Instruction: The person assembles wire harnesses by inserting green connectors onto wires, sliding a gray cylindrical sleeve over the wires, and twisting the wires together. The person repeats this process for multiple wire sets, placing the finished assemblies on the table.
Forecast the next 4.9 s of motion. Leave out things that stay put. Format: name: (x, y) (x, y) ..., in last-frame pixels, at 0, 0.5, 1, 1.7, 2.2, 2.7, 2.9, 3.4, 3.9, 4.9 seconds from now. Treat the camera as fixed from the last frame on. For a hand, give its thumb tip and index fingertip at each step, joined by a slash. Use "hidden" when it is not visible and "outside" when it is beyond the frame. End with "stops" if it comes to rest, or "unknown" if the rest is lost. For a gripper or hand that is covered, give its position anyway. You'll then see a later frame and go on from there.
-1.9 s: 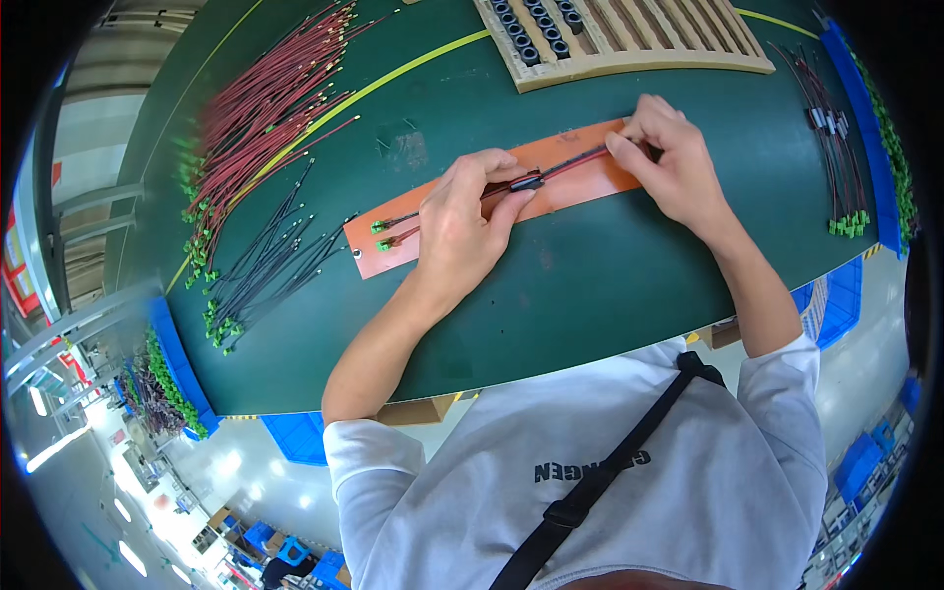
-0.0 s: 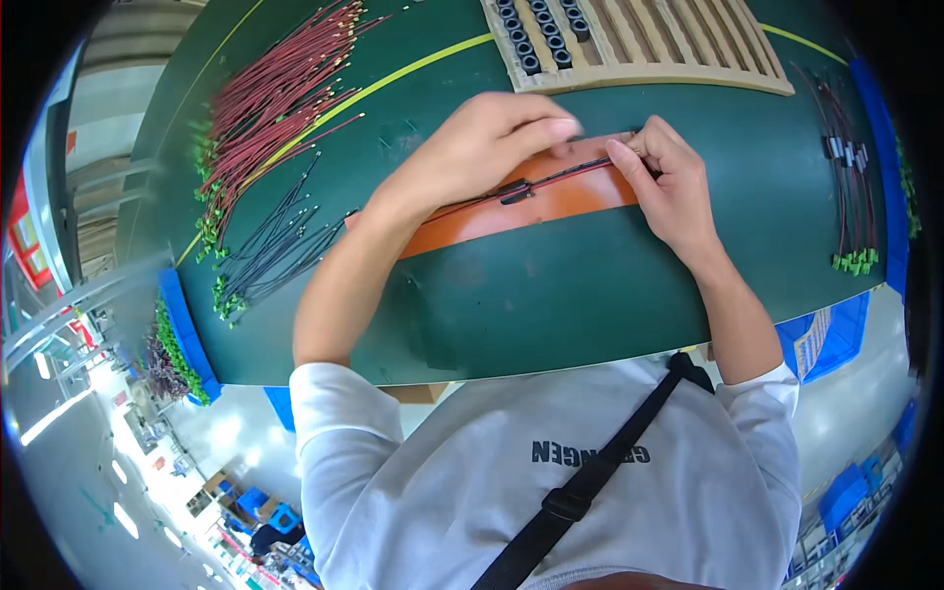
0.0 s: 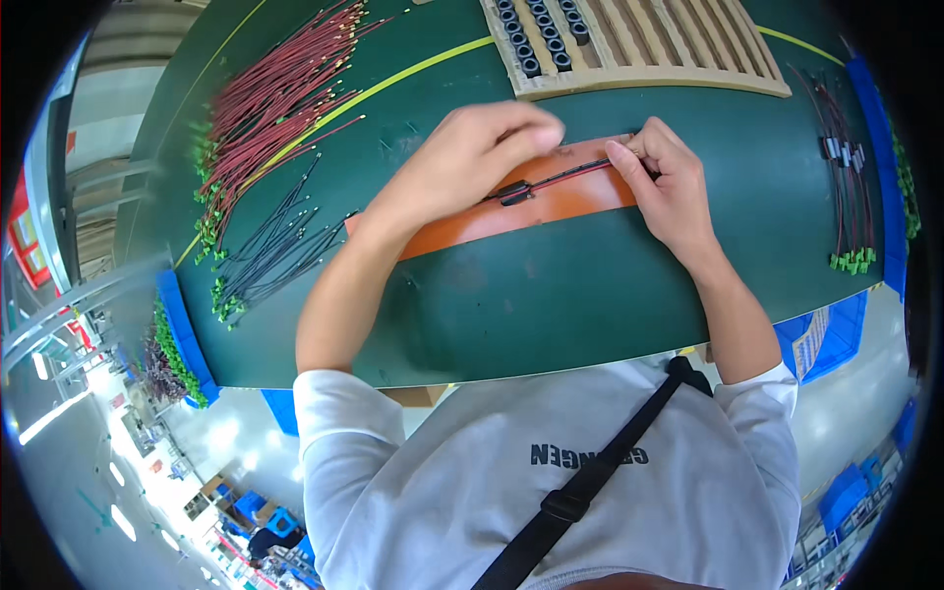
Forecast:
red and black wire harness with gray sleeve: (513, 193) (451, 241) (468, 229) (451, 233) (470, 215) (464, 230) (461, 234) (496, 254) (871, 175) (828, 165)
left hand: (553, 162)/(553, 147) (503, 231)/(512, 181) (510, 225)/(526, 186) (512, 227)/(525, 192) (523, 217)/(531, 195) (504, 224)/(500, 181) (500, 227)/(483, 175) (463, 264)/(464, 221) (540, 284)/(551, 263) (540, 277)/(548, 266)
right hand: (608, 148)/(624, 160) (600, 169)/(624, 170) (608, 137)/(627, 156) (614, 169)/(632, 175) (619, 133)/(634, 159) (532, 190)/(511, 180) (530, 167)/(502, 186) (556, 168)/(527, 192) (801, 106)/(811, 130) (610, 43)/(623, 33)

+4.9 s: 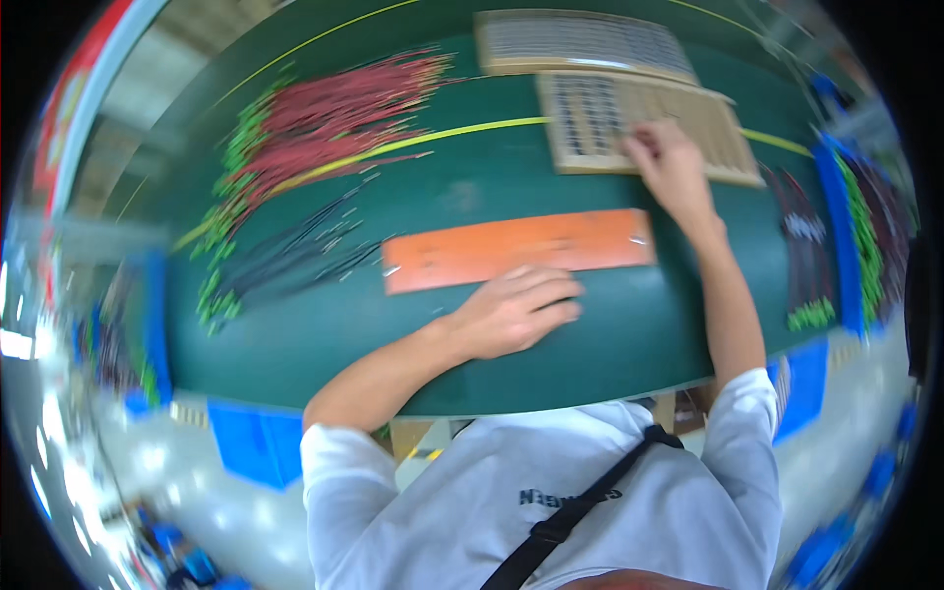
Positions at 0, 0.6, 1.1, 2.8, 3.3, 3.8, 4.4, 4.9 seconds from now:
gray cylindrical sleeve: hidden (644, 135) (636, 132) (618, 124) (618, 124) (618, 124) (629, 121) (629, 122)
red and black wire pair with green connectors: hidden (333, 178) (289, 193) (305, 231) (303, 240) (300, 223) (297, 221) (211, 213)
left hand: (560, 320)/(570, 309) (382, 162)/(392, 150) (313, 200)/(313, 190) (309, 210)/(314, 194) (306, 238)/(311, 221) (313, 231)/(314, 223) (321, 212)/(319, 204) (196, 193)/(202, 182)
right hand: (636, 142)/(645, 136) (624, 119)/(634, 122) (616, 122)/(629, 123) unknown

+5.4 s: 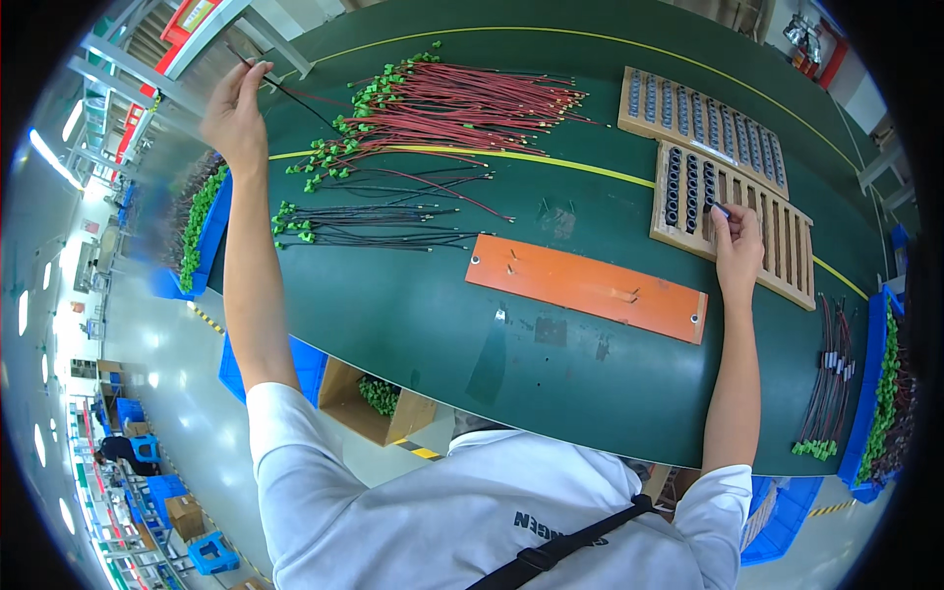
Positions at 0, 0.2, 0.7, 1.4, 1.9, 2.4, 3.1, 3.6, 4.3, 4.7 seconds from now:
gray cylindrical sleeve: (720, 211) (731, 212) (693, 271) (687, 268) (666, 281) (639, 296) (640, 295) (621, 305) (590, 269) (583, 270)
red and black wire pair with green connectors: (292, 97) (341, 96) (545, 289) (542, 285) (548, 276) (553, 286) (628, 297) (636, 305) (608, 271) (606, 272)
left hand: (253, 69)/(256, 60) (343, 63)/(351, 59) (612, 310)/(620, 298) (621, 303)/(627, 294) (613, 282)/(617, 275) (615, 294)/(619, 265) (616, 295)/(619, 293) (581, 312)/(583, 306) (494, 260)/(503, 245) (497, 260)/(505, 245)
right hand: (718, 210)/(725, 208) (724, 210)/(729, 207) (708, 275)/(689, 266) (685, 273)/(682, 256) (668, 284)/(664, 269) (659, 294)/(633, 275) (668, 289)/(643, 263) (638, 299)/(609, 286) (611, 259)/(583, 261) (599, 258)/(572, 259)

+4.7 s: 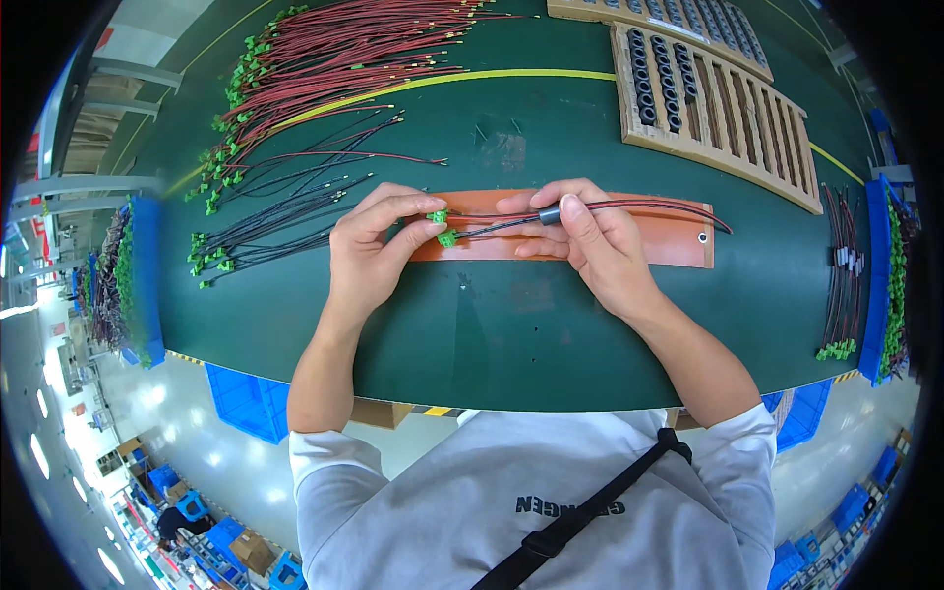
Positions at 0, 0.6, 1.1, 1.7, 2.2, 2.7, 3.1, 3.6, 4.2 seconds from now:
gray cylindrical sleeve: (552, 215) (549, 210) (547, 209) (541, 214) (537, 231) (533, 246) (531, 257) (538, 238) (537, 240)
red and black wire pair with green connectors: (583, 208) (582, 204) (583, 203) (582, 207) (520, 218) (502, 219) (508, 206) (527, 168) (526, 174)
left hand: (436, 226)/(440, 205) (433, 217)/(439, 198) (446, 243)/(446, 215) (447, 242)/(443, 202) (483, 261)/(525, 245) (374, 166)/(387, 126) (354, 189)/(360, 170) (491, 241)/(477, 228) (495, 247)/(480, 240)
right hand: (571, 193)/(534, 202) (568, 190)/(532, 198) (567, 190)/(533, 196) (557, 199)/(525, 199) (510, 235)/(509, 228) (506, 241)/(516, 250) (523, 229)/(530, 250) (534, 199)/(526, 228) (533, 202)/(525, 230)

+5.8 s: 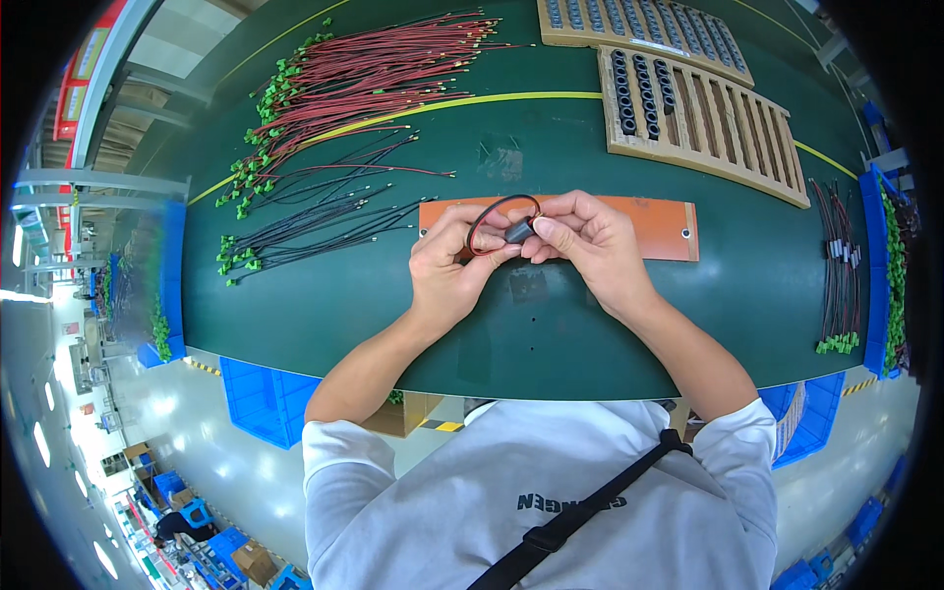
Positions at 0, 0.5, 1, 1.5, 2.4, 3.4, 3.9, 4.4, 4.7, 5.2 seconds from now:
gray cylindrical sleeve: (519, 232) (523, 237) (528, 242) (526, 238) (542, 228) hidden hidden (551, 233) stops
red and black wire pair with green connectors: (509, 202) (508, 202) (518, 228) (508, 218) (558, 236) (564, 240) (562, 241) (562, 232) (570, 227) (570, 227)
left hand: (512, 250)/(504, 243) (517, 252)/(509, 235) (516, 258)/(514, 244) (508, 251)/(509, 241) (580, 235)/(583, 229) (580, 229)/(581, 231) (583, 230)/(583, 233) (561, 195)/(566, 197) (541, 239)/(542, 227) (552, 239)/(543, 232)
right hand: (540, 220)/(529, 212) (541, 226)/(534, 217) (546, 234)/(543, 222) (549, 241)/(549, 228) (616, 225)/(616, 216) (612, 223)/(599, 218) (611, 224)/(598, 220) (621, 220)/(635, 228) (621, 222)/(636, 233) (634, 229)/(645, 233)

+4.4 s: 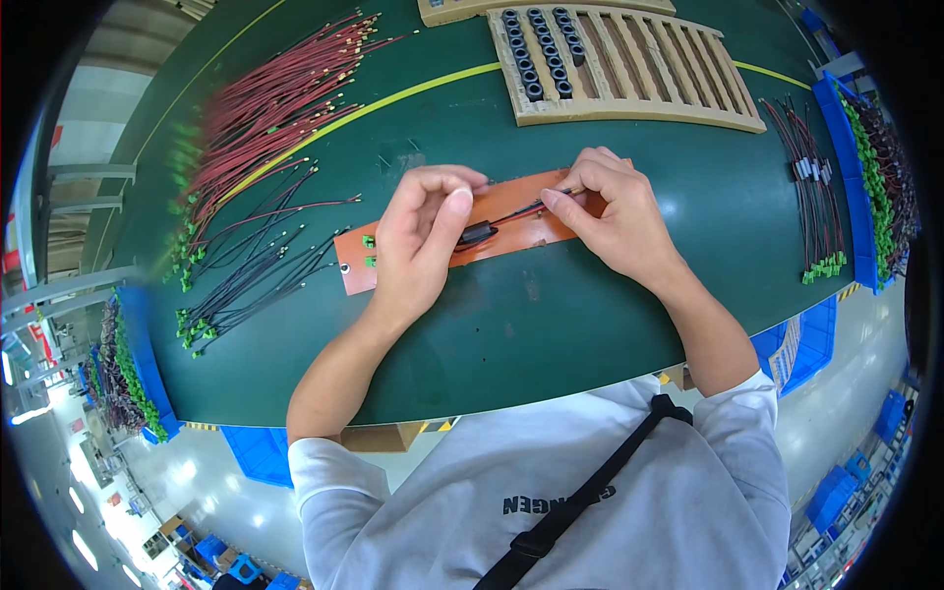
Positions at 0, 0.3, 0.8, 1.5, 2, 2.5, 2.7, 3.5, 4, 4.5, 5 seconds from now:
gray cylindrical sleeve: (475, 233) (479, 228) (480, 225) (514, 214) (520, 216) hidden hidden hidden hidden hidden (518, 203)
red and black wire pair with green connectors: (487, 229) (493, 222) (495, 220) (517, 213) (527, 214) (577, 200) (580, 197) (557, 199) (560, 199) (568, 200) (544, 192)
left hand: (468, 195)/(476, 194) (465, 243)/(459, 233) (479, 238)/(464, 236) (513, 225)/(499, 190) (525, 227)/(510, 188) (584, 205)/(575, 211) (580, 204)/(577, 212) (591, 177)/(592, 199) (583, 181)/(575, 190) (587, 192)/(579, 203) (526, 208)/(531, 193)
right hand: (549, 199)/(568, 203) (551, 201)/(571, 208) (568, 204)/(582, 205) (576, 203)/(590, 202) (609, 189)/(627, 197) (609, 195)/(627, 205) (606, 195)/(625, 205) (592, 174)/(611, 189) (594, 186)/(614, 199) (590, 189)/(616, 201) (600, 165)/(619, 164)

